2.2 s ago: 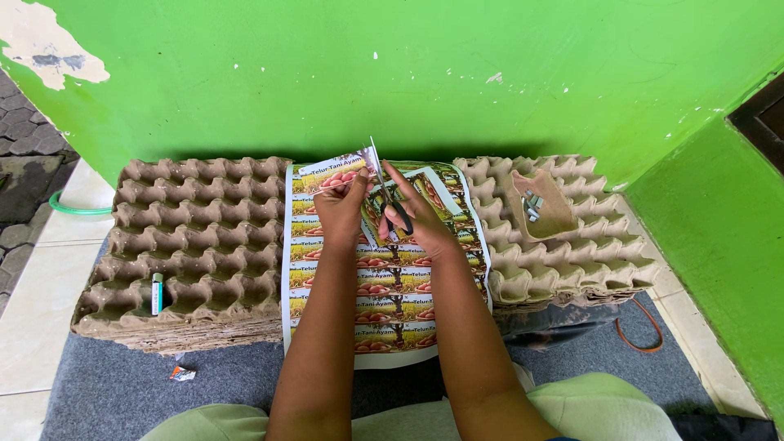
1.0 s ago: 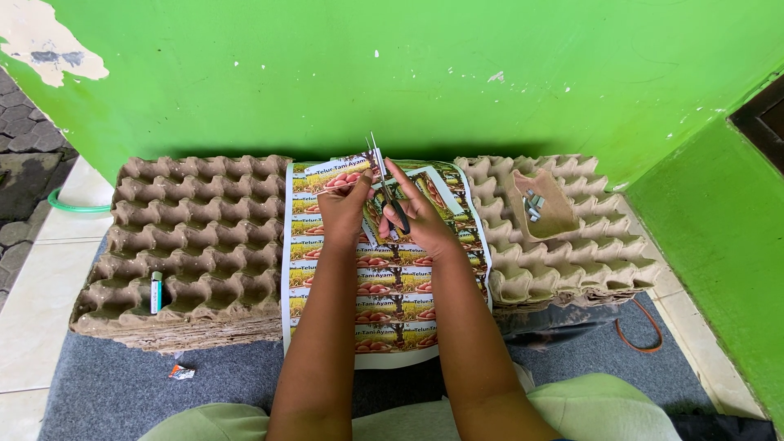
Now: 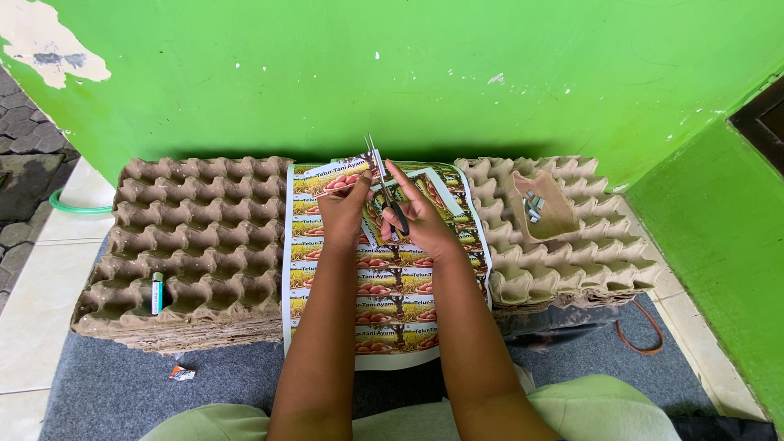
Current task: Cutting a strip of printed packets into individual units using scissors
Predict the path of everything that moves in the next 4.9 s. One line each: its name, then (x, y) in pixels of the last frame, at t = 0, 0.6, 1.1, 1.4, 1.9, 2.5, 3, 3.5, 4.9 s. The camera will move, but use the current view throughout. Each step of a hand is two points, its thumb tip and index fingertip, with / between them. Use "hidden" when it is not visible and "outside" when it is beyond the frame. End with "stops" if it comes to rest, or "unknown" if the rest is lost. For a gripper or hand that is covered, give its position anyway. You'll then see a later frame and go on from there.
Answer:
left hand: (372, 173)/(363, 184) (370, 176)/(357, 189) (370, 174)/(360, 188) (365, 168)/(360, 189) (367, 170)/(359, 192) (380, 174)/(366, 195) (378, 176)/(365, 197) (378, 174)/(366, 195) (343, 173)/(350, 181)

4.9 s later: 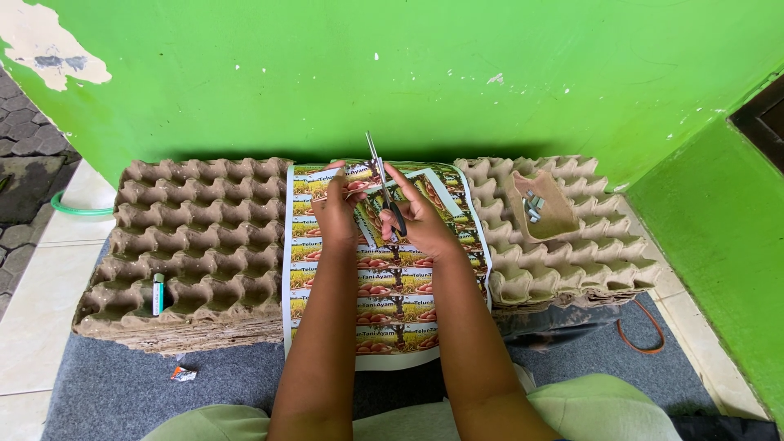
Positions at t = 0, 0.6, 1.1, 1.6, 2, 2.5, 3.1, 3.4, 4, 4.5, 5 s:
black-handled scissors: (387, 197) (390, 197) (387, 197) (379, 198) (418, 138) (435, 176) (435, 174) (434, 176) (431, 177) (435, 178) (410, 192)
single printed egg label: (342, 180) (348, 174) (489, 176) (525, 210) (537, 210) stops
strip of several printed egg labels: (423, 197) (423, 197) (423, 197) (423, 197) (423, 197) (423, 197) (423, 197) (411, 211) (407, 201) (413, 187) (383, 146)
left hand: (343, 173)/(349, 181) (349, 173)/(330, 159) (477, 180)/(484, 155) (511, 205)/(517, 175) (435, 170)/(442, 146) (393, 217)/(352, 190) (404, 217)/(363, 176) (412, 236)/(373, 182) (392, 217)/(364, 175) (381, 197)/(384, 177) (365, 175)/(364, 156)
right hand: (379, 218)/(387, 166) (379, 213)/(392, 168) (380, 214)/(396, 170) (371, 218)/(382, 175) (424, 178)/(419, 163) (432, 184)/(438, 160) (432, 183)/(434, 159) (432, 184)/(433, 160) (428, 185)/(428, 161) (430, 186)/(431, 161) (412, 214)/(403, 176)

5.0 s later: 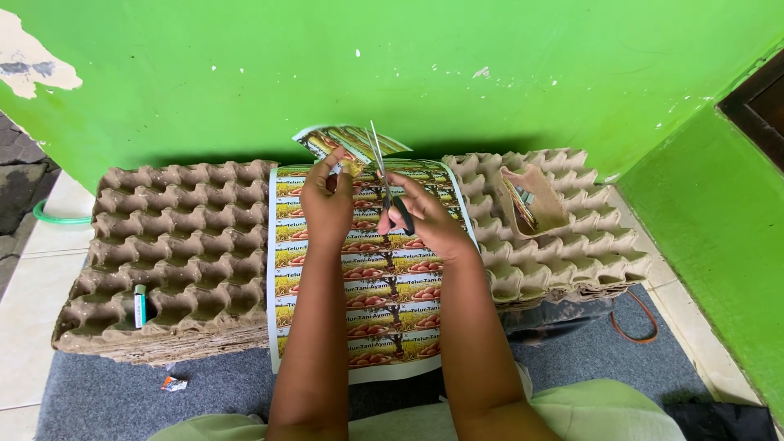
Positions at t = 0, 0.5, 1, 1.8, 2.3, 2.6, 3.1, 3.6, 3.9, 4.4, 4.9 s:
black-handled scissors: (387, 191) (394, 217) (385, 197) (379, 198) stops
strip of several printed egg labels: (352, 146) (329, 131) (377, 129) (371, 123) (372, 139) (369, 152) (362, 151) (364, 156) (366, 156) (371, 156) (364, 158)
left hand: (342, 175)/(340, 155) (325, 166)/(311, 134) (352, 170)/(336, 140) (353, 172)/(328, 133) (353, 173)/(333, 140) (359, 181)/(335, 152) (355, 180)/(319, 151) (356, 179)/(316, 152) (358, 178)/(317, 153) (357, 178)/(323, 157) (360, 178)/(329, 157)
right hand: (389, 214)/(381, 175) (402, 251)/(388, 181) (389, 228)/(390, 156) (373, 228)/(391, 157) (375, 211)/(378, 163) stops

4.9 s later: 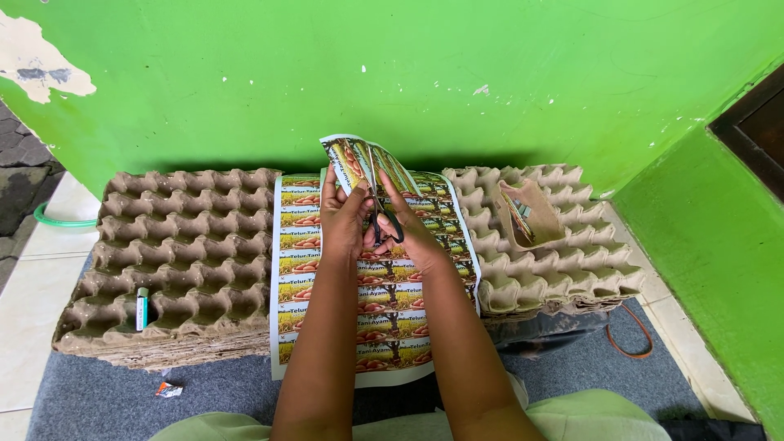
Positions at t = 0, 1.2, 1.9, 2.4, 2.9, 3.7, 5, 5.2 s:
left hand: (364, 186)/(334, 165) (360, 183)/(351, 172) (360, 183)/(352, 171) (357, 179)/(352, 171) (364, 179)/(357, 172) (362, 180)/(356, 174) (354, 179)/(362, 194) (354, 179)/(362, 194)

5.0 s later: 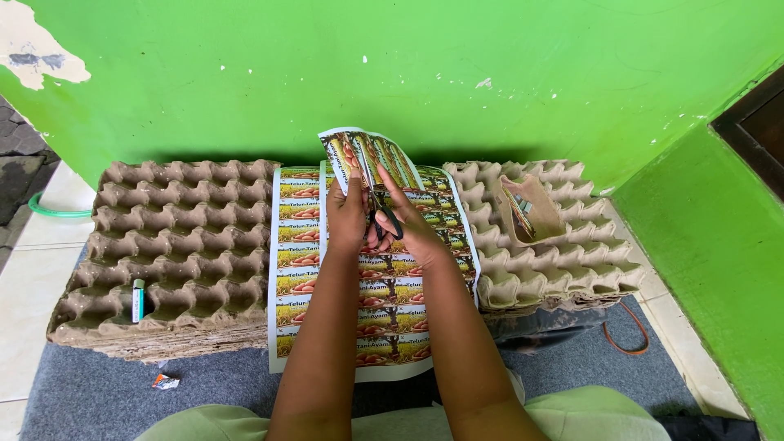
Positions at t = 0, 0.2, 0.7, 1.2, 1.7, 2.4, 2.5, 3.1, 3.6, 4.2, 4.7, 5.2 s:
strip of several printed egg labels: (369, 160) (368, 161) (369, 159) (371, 158) (373, 157) (376, 157) (378, 160) (375, 153) stops
left hand: (354, 172)/(361, 188) (354, 172)/(362, 187) (356, 172)/(362, 189) (360, 172)/(366, 187) (360, 172)/(366, 185) (359, 175)/(365, 189) (358, 176)/(364, 190) (358, 171)/(359, 178) (361, 171)/(362, 174) (361, 169)/(362, 174) (361, 170)/(362, 172) (350, 171)/(355, 176)

